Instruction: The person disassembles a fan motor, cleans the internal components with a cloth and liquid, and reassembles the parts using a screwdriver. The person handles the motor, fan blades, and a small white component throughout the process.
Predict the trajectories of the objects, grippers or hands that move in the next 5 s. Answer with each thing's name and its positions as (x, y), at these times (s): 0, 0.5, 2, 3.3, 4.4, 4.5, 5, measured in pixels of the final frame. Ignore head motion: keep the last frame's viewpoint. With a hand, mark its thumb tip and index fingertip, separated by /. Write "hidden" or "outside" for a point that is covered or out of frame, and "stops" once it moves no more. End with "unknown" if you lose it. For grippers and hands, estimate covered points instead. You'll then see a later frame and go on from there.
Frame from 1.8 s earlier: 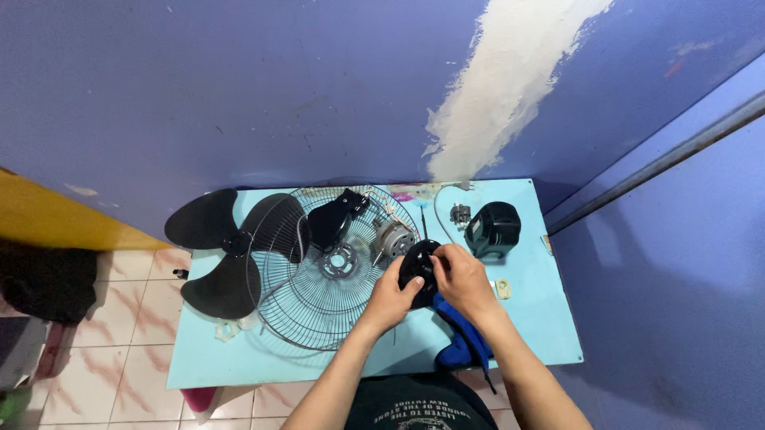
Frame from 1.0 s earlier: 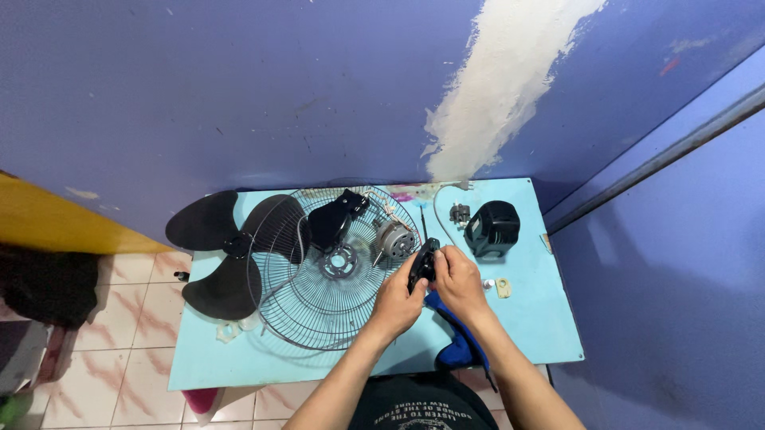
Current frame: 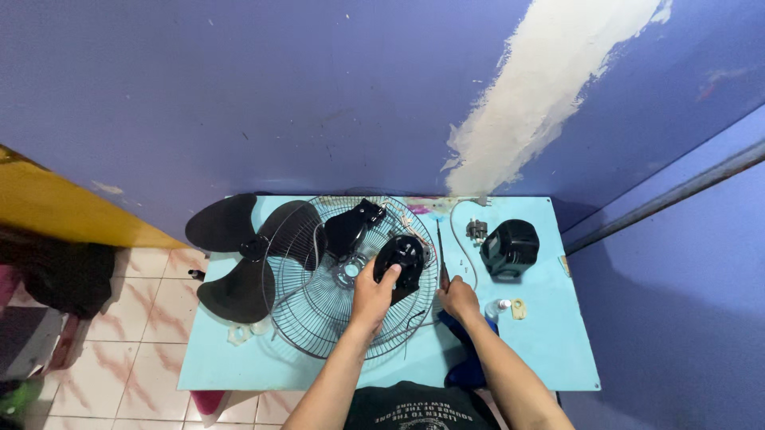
round black plastic motor cover: (400, 265) (376, 248) (366, 251) (391, 291) stops
red-handled screwdriver: (442, 262) (450, 243) (444, 272) (458, 268) stops
left hand: (397, 267)/(397, 256) (378, 255)/(372, 242) (370, 260)/(362, 243) (390, 284)/(390, 275) stops
right hand: (437, 290)/(451, 288) (492, 272)/(493, 259) (515, 283)/(512, 267) (515, 258)/(526, 251) (504, 258)/(521, 253) (503, 258)/(521, 253) (498, 261)/(520, 248)

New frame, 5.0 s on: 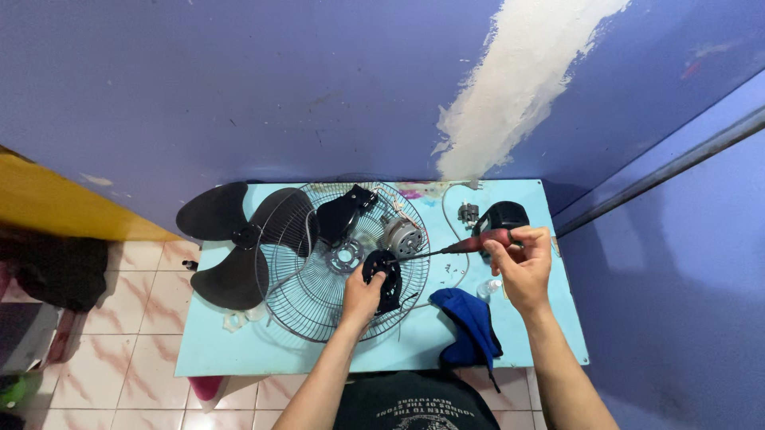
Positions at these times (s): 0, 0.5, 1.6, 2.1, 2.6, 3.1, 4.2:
round black plastic motor cover: (381, 279) (380, 276) (415, 264) (418, 252) (410, 251) (406, 252) (396, 265)
red-handled screwdriver: (452, 248) (475, 259) (449, 290) (449, 290) (449, 290) (449, 290) hidden
left hand: (383, 273)/(383, 264) (371, 267)/(372, 259) (414, 262)/(413, 246) (417, 250)/(415, 232) (411, 251)/(407, 235) (407, 252)/(401, 234) (400, 266)/(400, 255)
right hand: (490, 246)/(511, 232) (479, 285)/(488, 278) (452, 255)/(449, 251) (455, 259)/(452, 254) (455, 240)/(454, 238) (430, 252)/(427, 250) (424, 263)/(421, 253)

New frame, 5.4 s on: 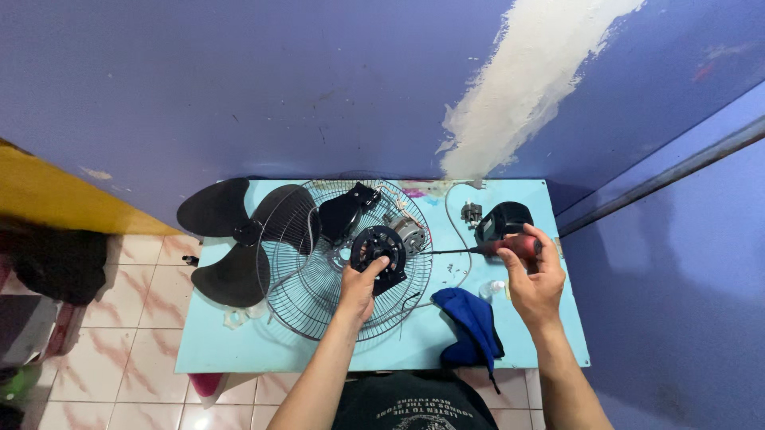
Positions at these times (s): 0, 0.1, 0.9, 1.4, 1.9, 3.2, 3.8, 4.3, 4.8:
red-handled screwdriver: (473, 250) (473, 249) (472, 247) (463, 244) (457, 247) stops
right hand: (502, 251)/(524, 227) (507, 250)/(526, 226) (507, 248)/(523, 227) (508, 253)/(524, 234) (500, 251)/(516, 244) stops

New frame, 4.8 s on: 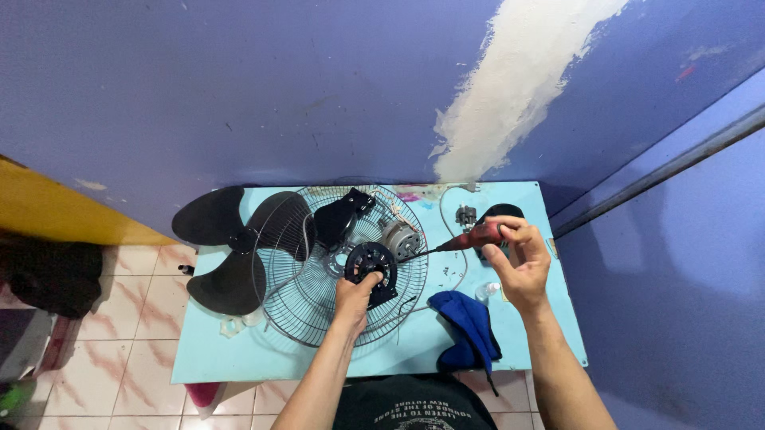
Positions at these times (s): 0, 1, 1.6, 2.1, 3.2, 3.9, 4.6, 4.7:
round black plastic motor cover: (371, 272) (366, 271) (367, 271) (365, 271) (368, 275) (383, 273) (406, 265) (406, 263)
red-handled screwdriver: (447, 246) (446, 250) (449, 249) (447, 251) (450, 248) (444, 267) (441, 280) (440, 281)
left hand: (380, 276)/(379, 264) (376, 275)/(375, 267) (377, 274)/(376, 266) (376, 273)/(374, 265) (376, 277)/(377, 270) (382, 274)/(383, 266) (394, 267)/(392, 256) (396, 266)/(392, 255)
right hand: (487, 251)/(503, 242) (484, 260)/(499, 251) (486, 257)/(501, 249) (483, 253)/(500, 251) (476, 251)/(495, 243) (442, 304)/(450, 298) (433, 311)/(442, 300) (433, 301)/(444, 292)

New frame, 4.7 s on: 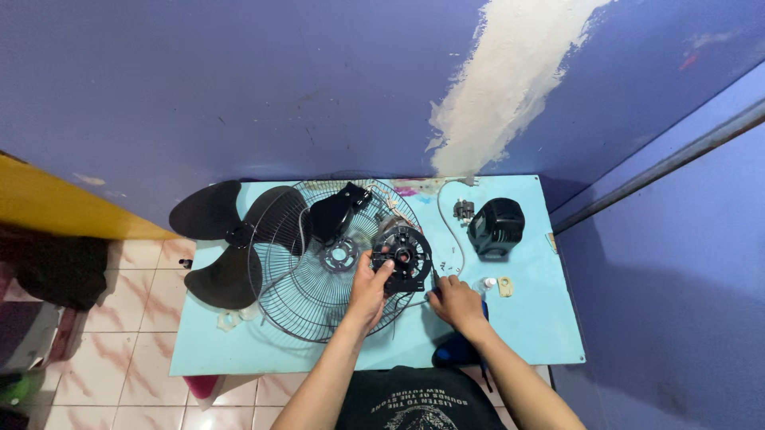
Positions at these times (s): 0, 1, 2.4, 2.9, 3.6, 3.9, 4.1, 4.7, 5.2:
round black plastic motor cover: (402, 258) (404, 242) (409, 264) (414, 264) (398, 253) (395, 251) (393, 252) (389, 253) (387, 254)
red-handled screwdriver: (435, 276) (437, 281) hidden hidden (434, 278) (437, 275) (442, 261) (468, 251) (458, 248)
left hand: (391, 262)/(387, 250) (394, 248)/(394, 235) (415, 279)/(413, 268) (421, 280)/(419, 267) (394, 262)/(383, 240) (389, 261)/(389, 244) (384, 259)/(386, 248) stops
right hand: (430, 296)/(442, 287) (449, 243)/(446, 240) (422, 270)/(416, 260) (421, 264)/(422, 259) (436, 294)/(449, 286) (438, 298)/(446, 291) (451, 278)/(461, 273) (517, 245)/(516, 238) (502, 241)/(501, 233)

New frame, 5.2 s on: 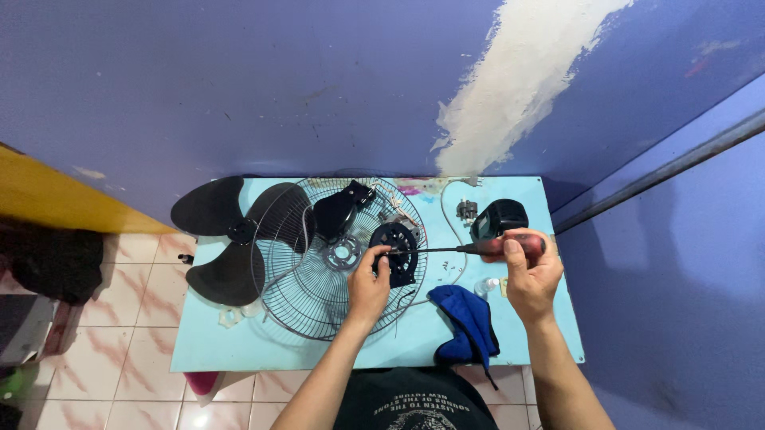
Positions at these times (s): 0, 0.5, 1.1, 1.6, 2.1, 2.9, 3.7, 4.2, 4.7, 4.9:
round black plastic motor cover: (393, 253) (391, 257) (386, 257) (384, 258) (383, 260) (382, 259) (382, 261) (373, 264) (396, 267) (407, 265)
red-handled screwdriver: (466, 248) (461, 251) (454, 237) (453, 237) (452, 241) (452, 240) (451, 244) (460, 250) (442, 273) (437, 277)
left hand: (385, 259)/(388, 248) (383, 259)/(388, 251) (380, 258)/(384, 249) (379, 260)/(383, 251) (377, 260)/(381, 252) (377, 260)/(378, 249) (377, 261)/(379, 249) (366, 264)/(366, 256) (382, 269)/(369, 263) (395, 269)/(395, 267)
right hand: (511, 242)/(510, 234) (495, 251)/(498, 233) (503, 242)/(518, 232) (504, 236)/(521, 228) (500, 247)/(517, 237) (503, 244)/(521, 236) (493, 244)/(515, 243) (495, 261)/(502, 249) (448, 313)/(452, 307) (442, 315)/(445, 311)

